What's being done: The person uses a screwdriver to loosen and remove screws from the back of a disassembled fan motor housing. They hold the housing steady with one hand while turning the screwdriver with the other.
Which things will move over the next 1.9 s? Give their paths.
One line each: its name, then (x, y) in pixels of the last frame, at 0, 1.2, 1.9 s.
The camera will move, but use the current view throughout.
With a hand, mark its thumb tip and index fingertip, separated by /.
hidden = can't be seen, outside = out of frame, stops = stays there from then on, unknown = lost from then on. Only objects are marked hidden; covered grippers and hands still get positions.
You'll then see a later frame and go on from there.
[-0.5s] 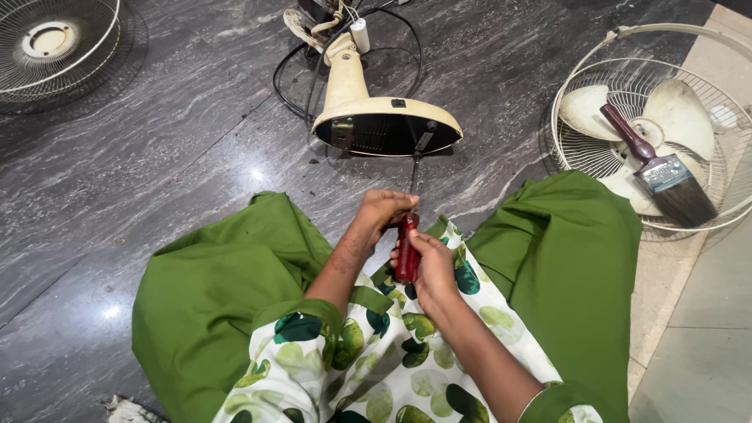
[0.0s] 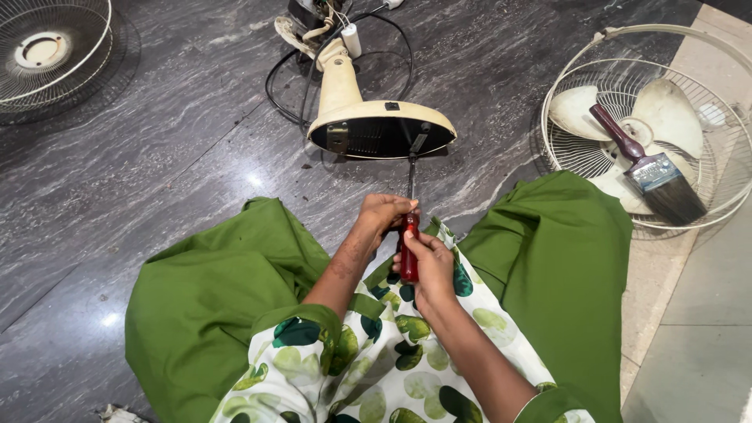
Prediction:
red-handled screwdriver: (410, 231) (424, 213) (404, 215)
right hand: (410, 234)/(408, 236) (435, 217)/(415, 217) (493, 211)/(505, 182)

